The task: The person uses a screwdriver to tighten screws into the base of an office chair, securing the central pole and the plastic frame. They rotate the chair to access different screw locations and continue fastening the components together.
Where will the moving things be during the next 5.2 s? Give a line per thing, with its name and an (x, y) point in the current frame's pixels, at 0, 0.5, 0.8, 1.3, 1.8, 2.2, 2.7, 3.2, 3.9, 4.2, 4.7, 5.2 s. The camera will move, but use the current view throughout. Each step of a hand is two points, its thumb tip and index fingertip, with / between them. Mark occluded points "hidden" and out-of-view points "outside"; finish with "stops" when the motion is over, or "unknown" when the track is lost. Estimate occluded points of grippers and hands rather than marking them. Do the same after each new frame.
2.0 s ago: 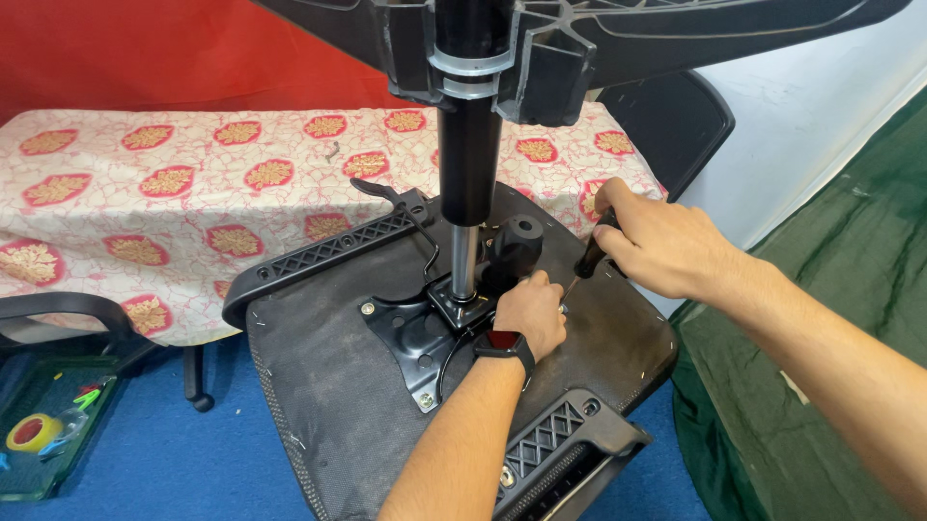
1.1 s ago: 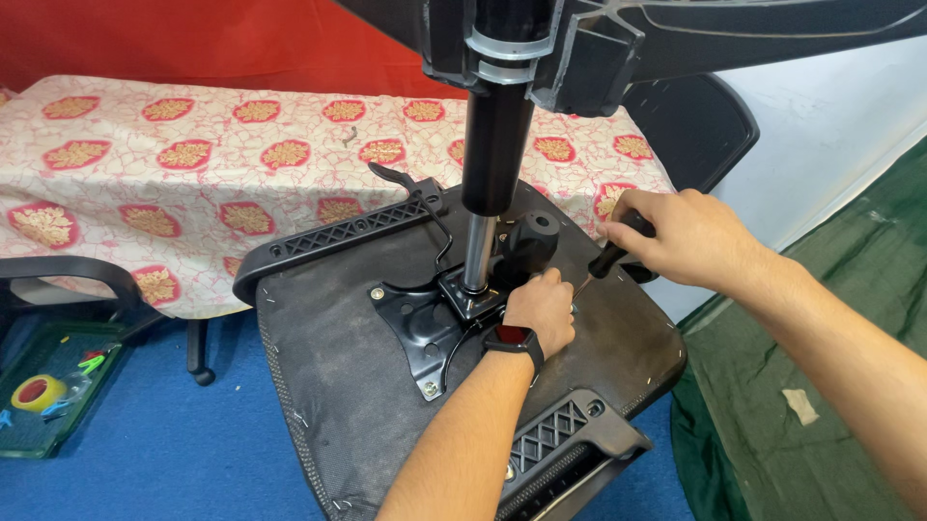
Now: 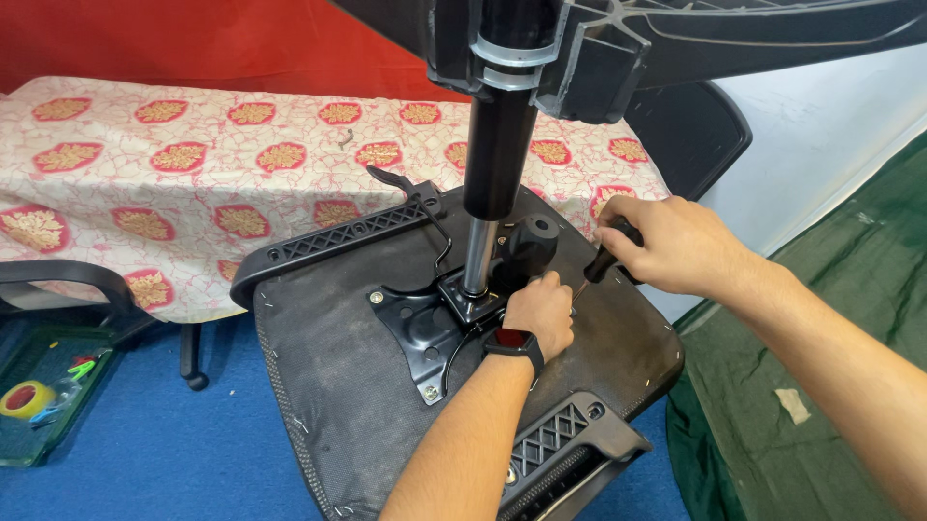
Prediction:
black-handled screwdriver: (603, 260) (612, 255) (612, 257) (615, 252) (617, 257) (608, 256) (611, 271) (648, 270) (544, 270) (515, 276) (506, 303) (480, 330)
left hand: (567, 322)/(564, 309) (563, 320)/(566, 307) (561, 322)/(566, 307) (563, 325)/(567, 307) (564, 333)/(568, 309) (565, 338)/(569, 311) (561, 341)/(568, 321) (493, 317)/(485, 311) (448, 343)/(442, 333) (438, 357)/(442, 348) (439, 378)/(439, 364) (435, 382)/(439, 368)
right hand: (608, 236)/(609, 231) (622, 232)/(637, 209) (623, 241)/(618, 218) (627, 222)/(636, 211) (617, 226)/(640, 228) (606, 234)/(619, 221) (607, 257)/(607, 221) (662, 243)/(678, 242) (557, 238)/(588, 215) (530, 255)/(559, 231) (513, 272)/(540, 254) (489, 312)/(501, 275)

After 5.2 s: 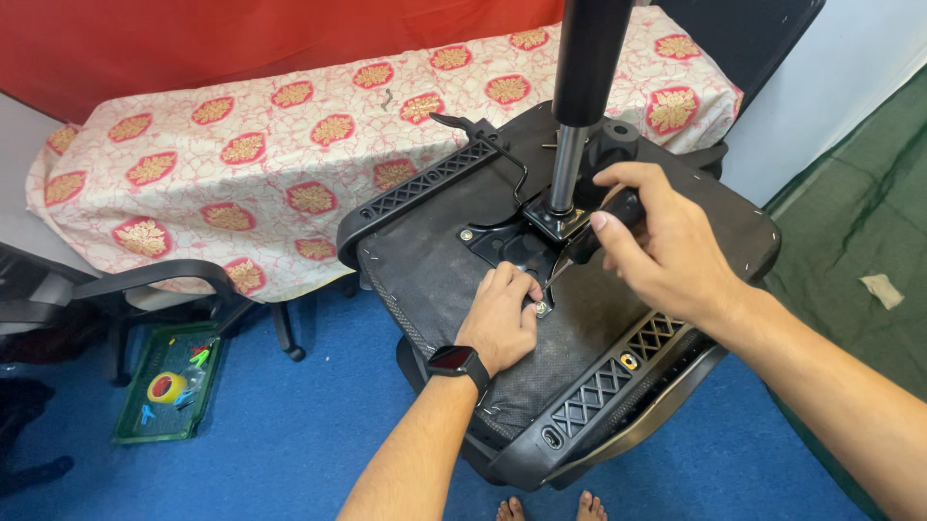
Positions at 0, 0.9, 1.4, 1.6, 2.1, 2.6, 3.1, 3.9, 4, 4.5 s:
black-handled screwdriver: (589, 240) (580, 256) (569, 261) (561, 262) (539, 266) (537, 264) (573, 255) (762, 213) (756, 208) (623, 147)
black office chair with lattice armrests: (558, 220) (555, 215) (555, 215) (555, 215) (555, 215) (555, 215) (553, 216) (554, 218) (553, 217) (538, 224)
left hand: (533, 309)/(535, 295) (549, 308)/(541, 304) (547, 309)/(541, 306) (544, 311)/(538, 307) (541, 312)/(537, 306) (540, 312)/(536, 304) (547, 314)/(533, 299) (561, 270)/(492, 242) (556, 268)/(497, 242) (541, 276)/(531, 253)
right hand: (598, 220)/(603, 184) (586, 243)/(588, 217) (569, 245)/(574, 218) (556, 249)/(577, 222) (529, 245)/(543, 214) (524, 235)/(561, 212) (579, 237)/(605, 211) (695, 158)/(693, 163) (684, 167)/(683, 172) (613, 164)/(611, 150)

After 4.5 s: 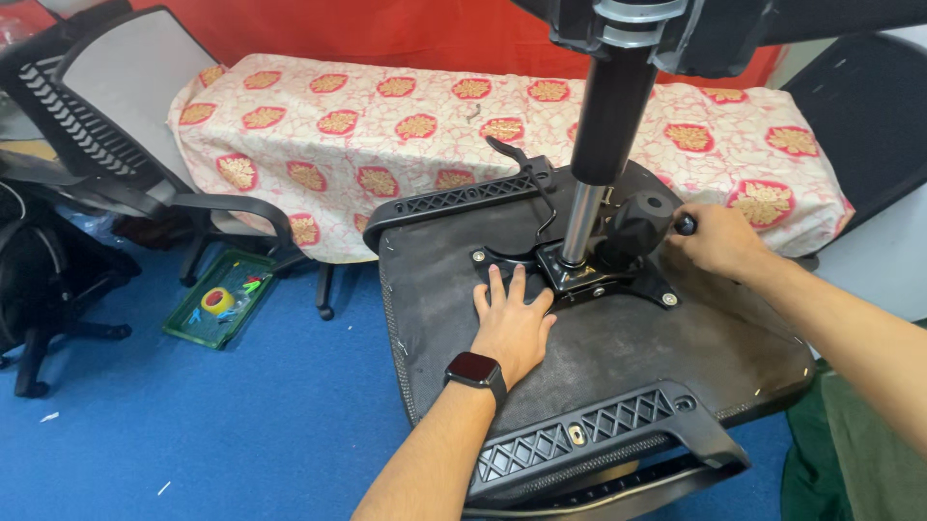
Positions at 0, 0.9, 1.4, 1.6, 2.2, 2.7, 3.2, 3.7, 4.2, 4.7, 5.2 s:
black-handled screwdriver: (687, 224) (687, 279) (687, 332) (636, 342) (596, 388) (580, 419) (526, 437) (487, 432) (436, 374) (433, 375) (420, 373)
black office chair with lattice armrests: (571, 271) (591, 278) (599, 272) (591, 278) (579, 266) (574, 273) (573, 262) (559, 270) (577, 270) (568, 268) (567, 265)
small metal screw: hidden hidden (619, 329) (567, 323) (524, 349) (507, 369) (476, 365) (433, 377) (409, 389) (407, 386) (399, 383)
left hand: (550, 320)/(549, 295) (550, 321)/(559, 298) (532, 318)/(537, 292) (521, 322)/(518, 298) (485, 350)/(481, 335) (471, 390)/(463, 370) (453, 385)/(468, 363) (401, 424)/(426, 363) (425, 426)/(413, 350) (414, 377)/(425, 379) (417, 375)/(427, 380)
right hand: (670, 238)/(674, 223) (710, 280)/(725, 265) (623, 324)/(631, 322) (574, 324)/(574, 315) (531, 350)/(534, 344) (517, 370)/(521, 361) (485, 375)/(484, 363) (438, 387)/(443, 377) (416, 395)/(417, 380) (414, 392)/(415, 377) (405, 386)/(409, 374)

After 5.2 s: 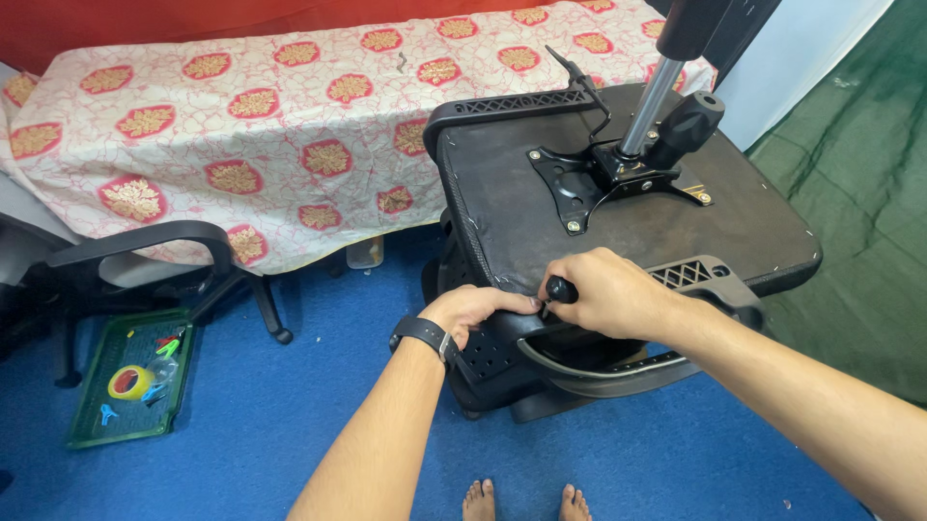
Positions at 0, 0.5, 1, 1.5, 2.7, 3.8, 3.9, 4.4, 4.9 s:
black-handled screwdriver: (562, 291) (563, 296) (563, 301) (603, 270) (603, 250) (587, 256) stops
right hand: (555, 308)/(546, 299) (546, 318)/(556, 305) (550, 315)/(556, 306) (586, 279)/(579, 232) (601, 238)/(625, 193) (585, 240)/(597, 173) (573, 235)/(608, 210) (585, 231)/(628, 222) (584, 240)/(625, 226)

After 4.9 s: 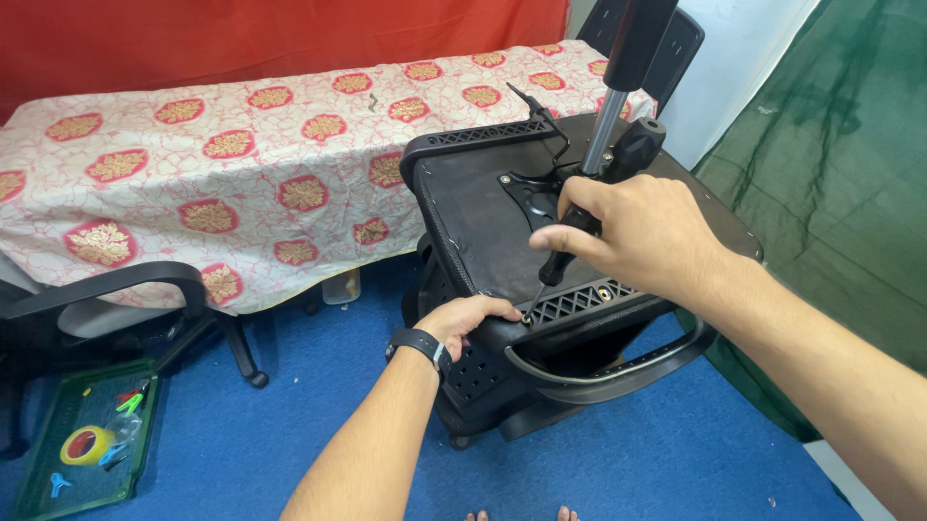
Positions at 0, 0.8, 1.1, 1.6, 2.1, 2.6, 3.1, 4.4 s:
right hand: (555, 244)/(590, 230) (550, 226)/(551, 204) (574, 223)/(562, 191) (570, 222)/(552, 196) (563, 233)/(574, 198) (546, 244)/(561, 216) (578, 235)/(592, 240) (578, 234)/(602, 246)

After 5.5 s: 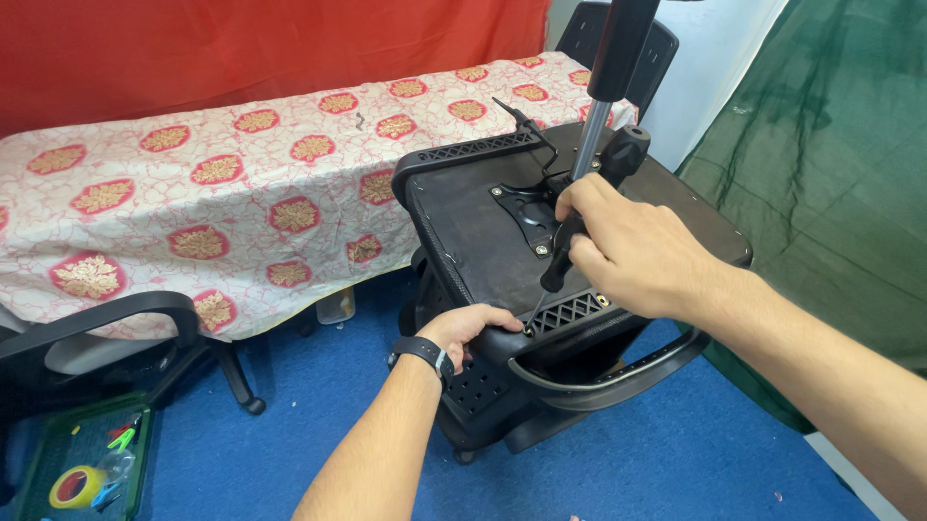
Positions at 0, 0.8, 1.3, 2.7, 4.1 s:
black-handled screwdriver: (559, 266) (555, 273) (552, 267) (551, 271) (672, 235)
black office chair with lattice armrests: (577, 187) (577, 187) (574, 186) (590, 184) (601, 189)
left hand: (519, 323)/(514, 329) (517, 323)/(514, 326) (516, 323)/(514, 328) (517, 322)/(515, 324) (445, 266)/(445, 279)
right hand: (568, 236)/(562, 208) (569, 232)/(569, 234) (562, 232)/(558, 226) (547, 251)/(571, 235) (680, 182)/(682, 171)

